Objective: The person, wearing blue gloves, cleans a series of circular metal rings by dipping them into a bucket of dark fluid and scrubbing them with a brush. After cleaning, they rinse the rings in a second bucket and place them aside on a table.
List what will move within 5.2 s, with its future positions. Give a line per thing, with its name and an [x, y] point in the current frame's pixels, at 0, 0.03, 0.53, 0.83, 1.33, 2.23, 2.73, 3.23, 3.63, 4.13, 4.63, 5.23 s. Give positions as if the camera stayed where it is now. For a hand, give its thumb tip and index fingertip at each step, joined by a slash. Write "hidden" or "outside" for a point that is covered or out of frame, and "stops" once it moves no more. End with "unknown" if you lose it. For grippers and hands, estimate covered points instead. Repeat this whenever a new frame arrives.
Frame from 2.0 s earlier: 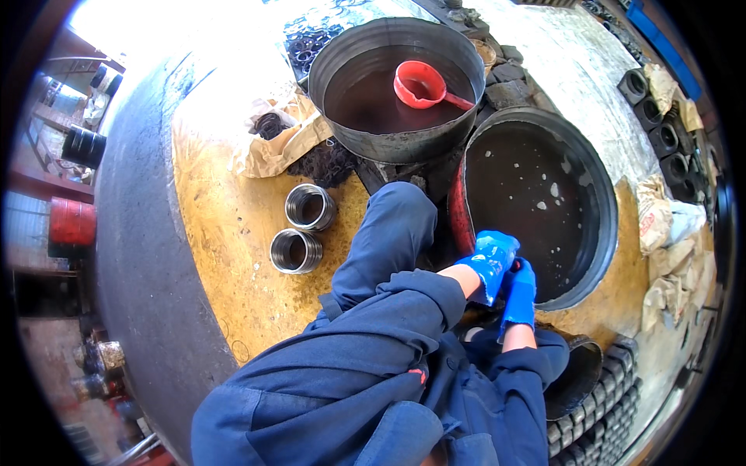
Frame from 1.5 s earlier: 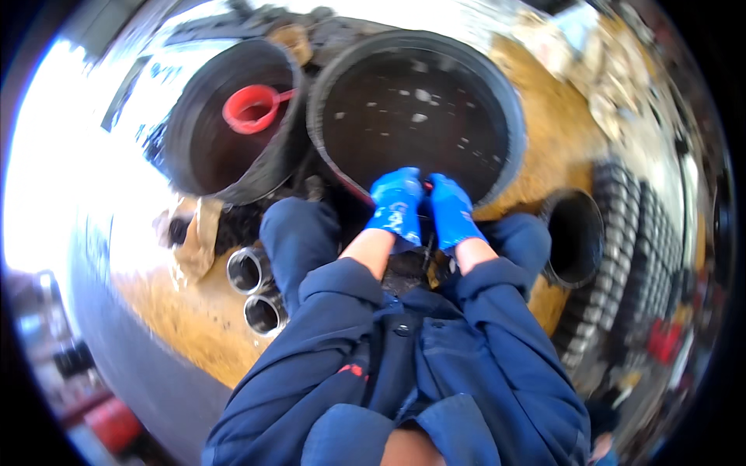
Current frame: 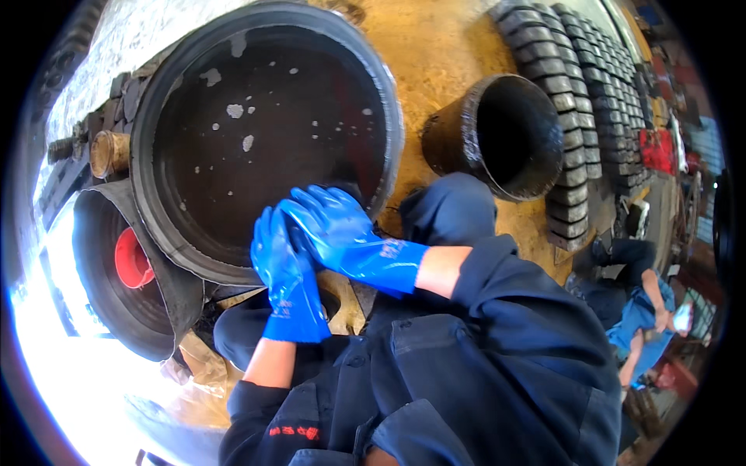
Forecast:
pair of blue rubber gloves: hidden hidden hidden hidden hidden hidden hidden outside outside outside [180, 434] [183, 353]
left hand: [297, 226]/[282, 206] [299, 226]/[284, 206] [286, 222]/[270, 205] [259, 214]/[252, 186] [215, 156]/[231, 167] [613, 392]/[607, 385] outside outside outside [215, 457]/[217, 456] [188, 457]/[191, 449] [229, 462]/[235, 459]
right hand: [302, 225]/[293, 200] [304, 226]/[295, 200] [299, 213]/[298, 179] [354, 152]/[350, 131] [545, 385]/[544, 376] outside outside outside outside outside [186, 438]/[184, 428] [183, 352]/[185, 348]

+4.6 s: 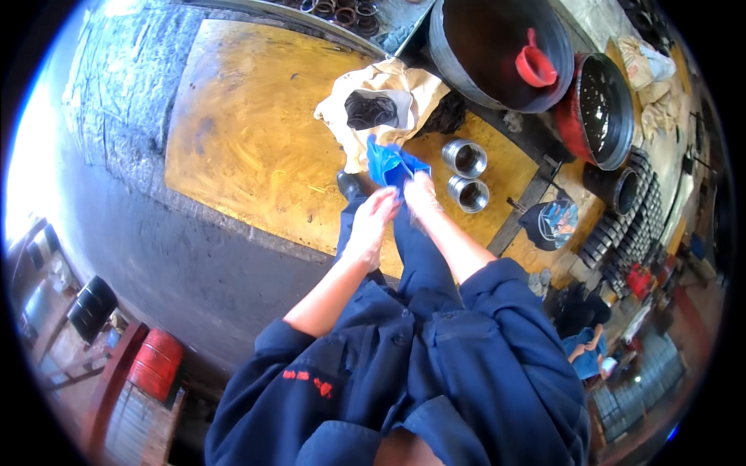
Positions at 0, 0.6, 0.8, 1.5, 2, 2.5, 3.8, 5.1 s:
pair of blue rubber gloves: [393, 164] [399, 106] [413, 93] [429, 93] [429, 93] [429, 93] [429, 93] hidden
clear plastic disposable gloves: hidden hidden hidden hidden [381, 136] [310, 152] [267, 187] [328, 164]
left hand: [390, 200]/[394, 192] [334, 252]/[338, 252] [341, 237]/[345, 237] [458, 178]/[446, 172] [397, 156]/[395, 149] [290, 164]/[299, 173] [215, 77]/[230, 94] [192, 181]/[206, 163]
right hand: [403, 174]/[399, 163] [406, 105]/[401, 105] [426, 92]/[422, 95] [425, 105]/[417, 102] [370, 89]/[368, 80] [316, 85]/[302, 91] [219, 154]/[265, 93] [411, 121]/[421, 125]

